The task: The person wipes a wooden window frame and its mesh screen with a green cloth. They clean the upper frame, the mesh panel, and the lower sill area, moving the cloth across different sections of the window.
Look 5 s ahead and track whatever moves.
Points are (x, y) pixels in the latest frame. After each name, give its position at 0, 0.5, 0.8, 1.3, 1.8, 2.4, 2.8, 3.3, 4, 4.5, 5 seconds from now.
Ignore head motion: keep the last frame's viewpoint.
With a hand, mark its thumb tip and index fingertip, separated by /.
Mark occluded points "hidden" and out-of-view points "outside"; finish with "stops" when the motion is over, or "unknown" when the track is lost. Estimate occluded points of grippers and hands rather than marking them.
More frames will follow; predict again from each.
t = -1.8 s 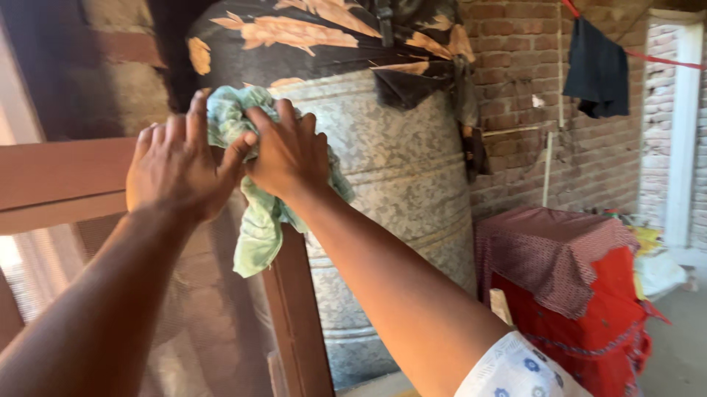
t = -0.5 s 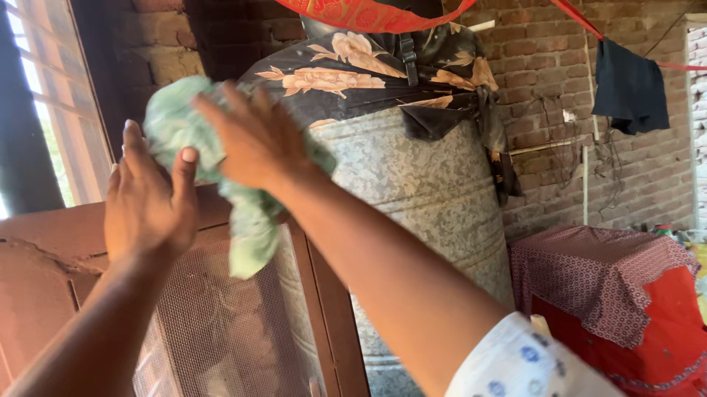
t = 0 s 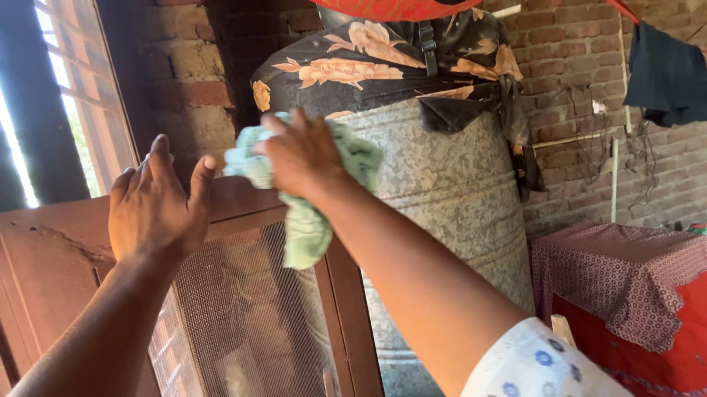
green cloth: (307, 182) (236, 201) (270, 193) (214, 216) (227, 209) (141, 246) (125, 238) (117, 258) (134, 251) (243, 232) (304, 214)
left hand: (207, 159)/(154, 136) (147, 130)/(109, 124) (175, 164)/(160, 186) (137, 135)/(118, 156) (160, 167)/(150, 161) (49, 130)/(39, 142) (93, 156)/(48, 138) (71, 180)/(19, 154) (125, 186)/(85, 175) (277, 195)/(238, 166) (337, 188)/(314, 158)
right hand: (285, 178)/(259, 159) (207, 193)/(174, 156) (241, 180)/(217, 161) (183, 209)/(142, 139) (214, 202)/(197, 119) (70, 229)/(78, 99) (109, 244)/(93, 145) (85, 251)/(65, 144) (141, 252)/(114, 163) (285, 221)/(252, 163) (338, 200)/(320, 161)

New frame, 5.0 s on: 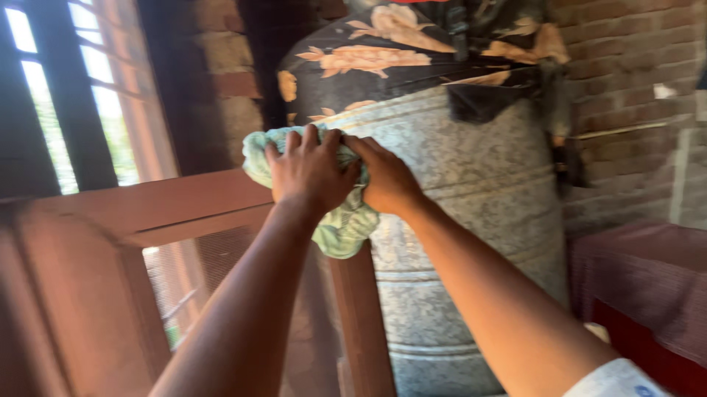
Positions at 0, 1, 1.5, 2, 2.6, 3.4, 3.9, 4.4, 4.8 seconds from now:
green cloth: (326, 193) (271, 173) (136, 190) (46, 238) (97, 298) (52, 290) (98, 318) (132, 337) (177, 291)
left hand: (359, 166)/(336, 134) (278, 172)/(267, 118) (149, 215)/(115, 152) (78, 276)/(8, 217) (126, 352)/(100, 299) (60, 335)/(9, 263) (94, 369)/(33, 315) (135, 387)/(102, 334) (206, 326)/(160, 283)
right hand: (361, 178)/(341, 137) (279, 175)/(280, 130) (172, 214)/(150, 167) (118, 291)/(52, 221) (187, 318)/(128, 309) (103, 364)/(58, 275) (138, 335)/(58, 319) (164, 339)/(124, 343) (222, 283)/(183, 282)

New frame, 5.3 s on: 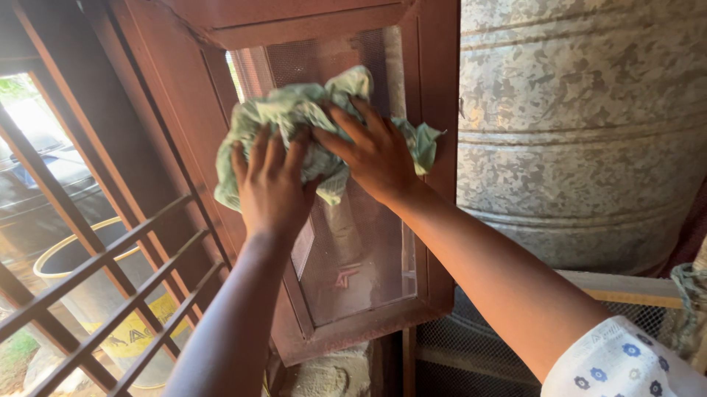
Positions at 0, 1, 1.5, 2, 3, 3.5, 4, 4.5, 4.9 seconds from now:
green cloth: (312, 135) (336, 78) (353, 81) (357, 127) (351, 222) (326, 225) (306, 195) (318, 249) (263, 190)
left hand: (315, 180)/(302, 129) (355, 118)/(307, 75) (366, 132)/(347, 76) (362, 166)/(356, 115) (345, 252)/(349, 217) (301, 234)/(323, 208) (300, 226)/(295, 180) (293, 273)/(313, 241) (227, 207)/(254, 174)
right hand: (355, 141)/(321, 130) (363, 73)/(346, 65) (390, 88)/(372, 71) (409, 135)/(380, 118) (398, 246)/(372, 226) (366, 236)/(343, 224) (340, 243)/(323, 194) (353, 264)/(335, 251) (307, 214)/(282, 183)

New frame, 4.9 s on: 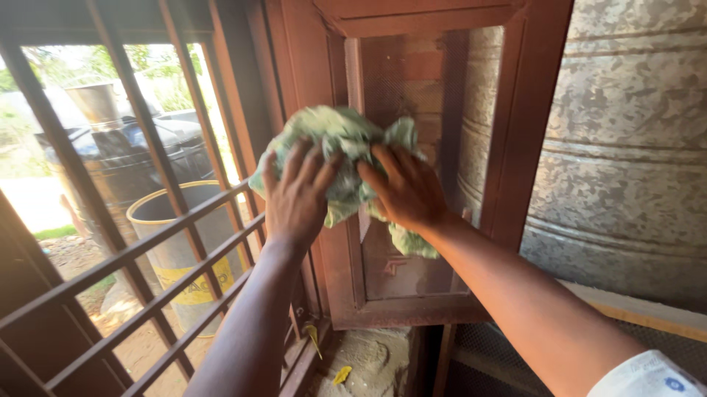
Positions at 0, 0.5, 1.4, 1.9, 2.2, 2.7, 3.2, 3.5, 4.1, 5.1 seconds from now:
green cloth: (345, 168) (345, 164) (365, 244) (375, 263) (383, 276) (393, 291) (423, 296) (456, 304) (484, 286) (428, 320)
left hand: (313, 177)/(341, 152) (324, 192)/(335, 154) (343, 272)/(360, 245) (350, 291)/(370, 267) (356, 308)/(376, 281) (369, 328)/(380, 301) (404, 323)/(417, 301) (449, 318)/(457, 306) (472, 295)/(483, 277) (408, 329)/(422, 311)
right hand: (377, 196)/(362, 164) (366, 191)/(346, 159) (383, 258)/(377, 251) (400, 275)/(390, 274) (397, 289)/(392, 287) (407, 302)/(402, 301) (445, 301)/(439, 302) (472, 307)/(473, 297) (506, 290)/(497, 288) (448, 315)/(441, 318)

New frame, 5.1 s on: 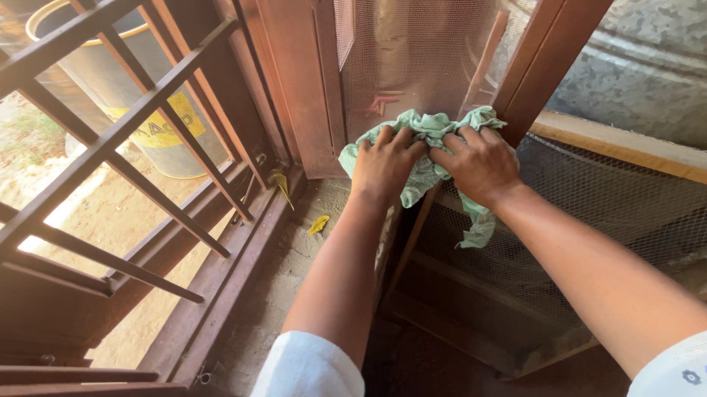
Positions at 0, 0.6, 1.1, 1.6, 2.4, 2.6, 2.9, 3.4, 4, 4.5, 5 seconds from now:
green cloth: (425, 158) (406, 165) (389, 163) (342, 77) outside outside outside outside outside outside outside
left hand: (401, 167)/(420, 147) (372, 163)/(396, 152) (335, 145)/(375, 107) (295, 65)/outside outside outside outside unknown
right hand: (450, 152)/(441, 155) (434, 164)/(413, 159) (417, 134)/(393, 115) (382, 48)/outside outside outside outside unknown

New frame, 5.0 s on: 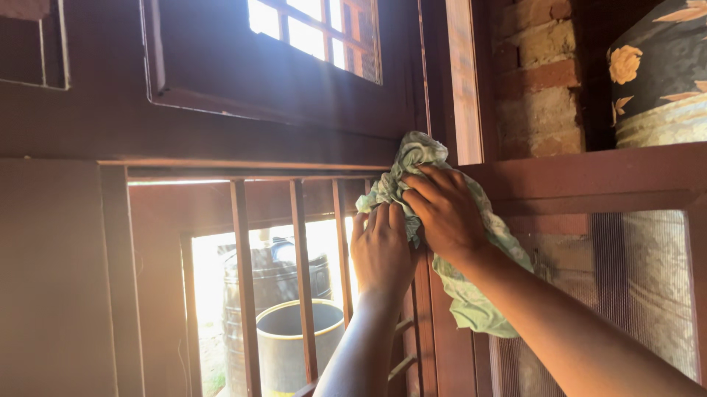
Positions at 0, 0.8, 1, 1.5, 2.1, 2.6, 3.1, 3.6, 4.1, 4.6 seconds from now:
green cloth: (431, 221) (427, 240) (429, 245) (432, 270) (433, 290) (442, 288) (444, 285) (443, 306) (448, 328) (447, 339)
left hand: (424, 248)/(399, 218) (399, 261)/(403, 246) (402, 266)/(406, 253) (409, 293)/(413, 280) (411, 317)/(415, 304) (423, 303)/(414, 289) (421, 326)/(406, 292) (418, 341)/(417, 311) (422, 369)/(422, 349) (421, 378)/(421, 362)
right hand: (423, 202)/(407, 192) (407, 252)/(404, 224) (406, 260)/(408, 233) (418, 301)/(414, 264) (433, 304)/(417, 281) (432, 295)/(412, 266) (434, 315)/(417, 286) (428, 332)/(428, 308) (433, 353)/(434, 336) (434, 367)/(431, 346)

